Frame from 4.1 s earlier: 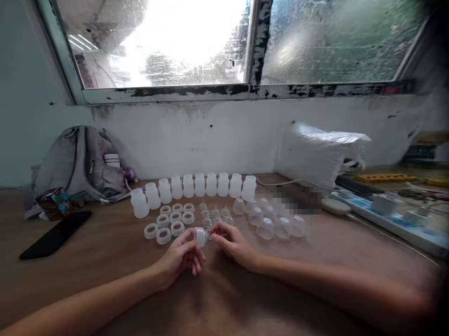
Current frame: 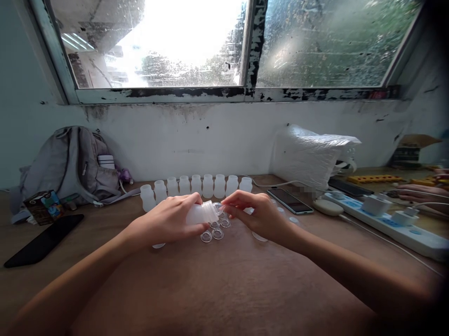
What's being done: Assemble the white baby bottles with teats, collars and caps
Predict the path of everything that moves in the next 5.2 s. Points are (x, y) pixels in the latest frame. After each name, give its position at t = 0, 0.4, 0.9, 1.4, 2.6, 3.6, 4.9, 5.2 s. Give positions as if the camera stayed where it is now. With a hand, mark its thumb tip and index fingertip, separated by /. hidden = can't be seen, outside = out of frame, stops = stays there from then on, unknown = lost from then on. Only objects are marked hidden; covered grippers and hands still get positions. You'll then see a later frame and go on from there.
white baby bottle: (197, 215) (198, 215) (199, 217) (201, 219) (199, 219) (199, 226) (190, 239) (205, 222)
white screw collar: (210, 212) (212, 211) (213, 214) (215, 217) (214, 216) (214, 224) (219, 224) (220, 216)
clear silicone teat: (218, 208) (219, 208) (220, 212) (223, 214) (222, 213) (222, 221) (227, 219) (229, 212)
left hand: (208, 225)/(200, 214) (210, 226)/(200, 215) (212, 228)/(201, 216) (215, 231)/(205, 220) (216, 229)/(204, 225) (216, 238)/(211, 215) (218, 228)/(220, 219) (215, 241)/(204, 231)
right hand: (225, 208)/(224, 209) (227, 208)/(226, 210) (226, 209)/(230, 216) (225, 211)/(227, 215) (226, 218)/(221, 212) (225, 217)/(236, 226) (228, 212)/(242, 228) (225, 221)/(222, 200)

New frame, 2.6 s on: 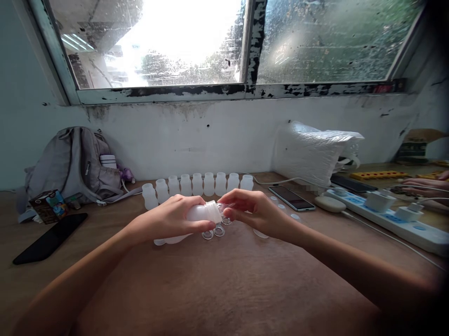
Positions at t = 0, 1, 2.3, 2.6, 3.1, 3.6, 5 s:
white baby bottle: (199, 215) (199, 221) (189, 235) (205, 218) (216, 243) (209, 249) (189, 254)
white screw collar: (214, 212) (214, 220) (218, 220) (220, 212) (222, 229) (225, 246) (209, 250)
clear silicone teat: (221, 209) (222, 217) (226, 215) (228, 208) hidden hidden (217, 249)
clear dome cap: hidden hidden hidden hidden (239, 203) (239, 203) (226, 249)
left hand: (215, 224)/(204, 222) (216, 233)/(210, 212) (217, 223)/(219, 215) (215, 237)/(204, 228) (199, 239)/(208, 235) (206, 262)/(210, 239) (194, 267)/(196, 243)
right hand: (225, 213)/(220, 208) (224, 213)/(235, 222) (227, 208)/(241, 224) (225, 217)/(221, 197) (221, 261)/(222, 249) (228, 251)/(224, 246) (235, 259)/(228, 244)

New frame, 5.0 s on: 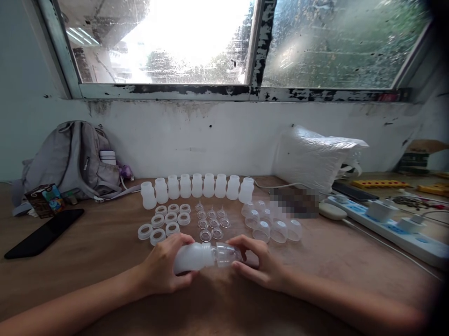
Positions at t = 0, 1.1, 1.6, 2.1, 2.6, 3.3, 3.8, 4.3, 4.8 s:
white baby bottle: (187, 259) (190, 275) (192, 281) (192, 267) (175, 230) (134, 208) stops
white screw collar: (208, 255) (214, 272) (215, 279) (215, 257) (183, 206) (131, 194) stops
clear silicone teat: (217, 255) (225, 274) (225, 280) (225, 252) (186, 196) (129, 187) stops
clear dome cap: (226, 255) (229, 274) (229, 280) (226, 252) (186, 195) (129, 187) stops
white screw collar: (158, 237) (158, 237) (158, 237) (158, 237) (158, 237) (158, 237) (158, 237) (161, 236) (196, 240)
clear silicone teat: (206, 234) (206, 234) (206, 234) (206, 234) (206, 234) (206, 234) (206, 234) (206, 234) (201, 258)
left hand: (191, 272)/(195, 247) (197, 293)/(201, 260) (198, 300)/(203, 270) (196, 274)/(204, 249) (173, 236)/(177, 211) (141, 210)/(130, 200) (131, 209)/(116, 202) (165, 241)/(161, 237) (191, 250)/(196, 244)
right hand: (235, 266)/(228, 249) (234, 286)/(228, 265) (235, 290)/(223, 273) (230, 259)/(222, 241) (229, 241)/(225, 233) (224, 245)/(222, 246) (224, 249)/(223, 247) (213, 248)/(202, 241) (213, 267)/(199, 268)

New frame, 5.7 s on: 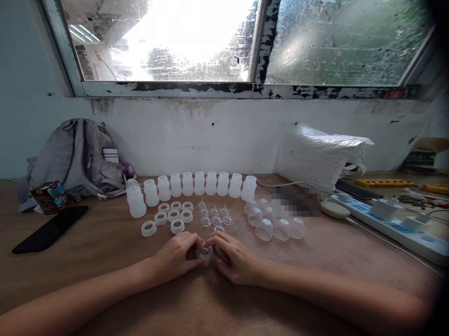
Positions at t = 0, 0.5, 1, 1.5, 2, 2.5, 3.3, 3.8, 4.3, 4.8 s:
white baby bottle: (151, 193) (151, 193) (151, 193) (151, 193) (151, 193) (151, 193) (151, 193) (153, 193) (194, 211) (222, 230)
white screw collar: (205, 253) (208, 251) (214, 241) (219, 239) (219, 233) (203, 231) (207, 205) (221, 211) (244, 202) (239, 218)
clear silicone teat: (206, 250) (209, 248) (216, 240) (222, 237) (222, 233) (212, 234) (217, 206) (228, 205) (252, 195) (248, 210)
left hand: (207, 264)/(200, 252) (206, 265)/(204, 248) (215, 250)/(215, 235) (219, 245)/(218, 240) (219, 241)/(221, 233) (204, 225)/(210, 226) (197, 195)/(192, 176) (154, 182)/(151, 184) (189, 195)/(190, 202) (225, 237)/(221, 210)
right hand: (220, 260)/(206, 250) (223, 253)/(205, 243) (215, 240)/(210, 236) (219, 240)/(221, 233) (219, 233)/(220, 232) (214, 234)/(214, 243) (221, 208)/(223, 217) (234, 202)/(243, 212) (258, 192)/(264, 204) (254, 202)/(252, 211)

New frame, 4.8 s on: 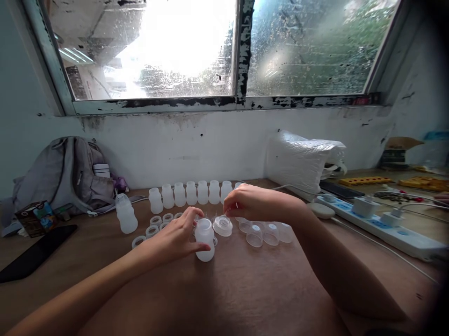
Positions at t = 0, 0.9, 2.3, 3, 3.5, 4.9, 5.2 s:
white baby bottle: (204, 241) (185, 226) (177, 222) (176, 221) (176, 219) (178, 220) (186, 233)
white screw collar: (222, 227) (202, 219) (196, 215) (194, 213) (194, 211) (196, 209) (201, 219)
clear silicone teat: (224, 219) (211, 215) (204, 211) (202, 209) (201, 207) hidden hidden
left hand: (208, 248)/(205, 221) (194, 240)/(194, 223) (189, 235)/(187, 215) (188, 232)/(186, 213) (188, 225)/(188, 211) (192, 232)/(183, 226) (189, 245)/(189, 231)
right hand: (233, 211)/(232, 220) (220, 212)/(221, 218) (207, 215)/(208, 212) (211, 209)/(208, 209) (206, 201)/(209, 207) (207, 212)/(193, 199) (204, 231)/(201, 225)

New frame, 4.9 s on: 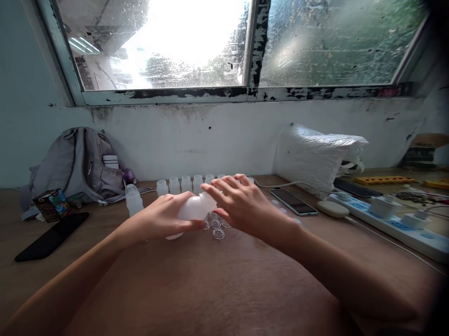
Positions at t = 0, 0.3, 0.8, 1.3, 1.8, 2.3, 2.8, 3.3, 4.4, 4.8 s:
white baby bottle: (193, 210) (199, 224) (207, 230) (190, 244) (192, 247) (193, 246) (192, 257) (194, 266) (199, 227) (203, 216)
white screw collar: (208, 201) (213, 212) (220, 227) (206, 240) (205, 243) (205, 243) (209, 254) (215, 263) (202, 209) (199, 201)
clear silicone teat: hidden hidden (227, 226) (214, 238) (213, 241) (213, 243) (218, 254) (225, 264) (203, 200) (198, 191)
clear dome cap: hidden hidden hidden (248, 207) (225, 227) (224, 243) (221, 254) (229, 264) (203, 199) (197, 190)
left hand: (206, 224)/(195, 218) (202, 236)/(201, 223) (209, 239)/(211, 220) (197, 255)/(198, 231) (196, 256)/(198, 234) (195, 258)/(198, 233) (197, 269)/(200, 247) (201, 279)/(203, 252) (204, 232)/(200, 202) (197, 196)/(198, 187)
right hand: (219, 204)/(206, 191) (215, 224)/(212, 217) (226, 239)/(222, 231) (245, 203)/(245, 202) (234, 229)/(227, 220) (231, 240)/(226, 236) (230, 255)/(227, 250) (234, 277)/(225, 256) (205, 208)/(201, 194) (202, 197)/(203, 181)

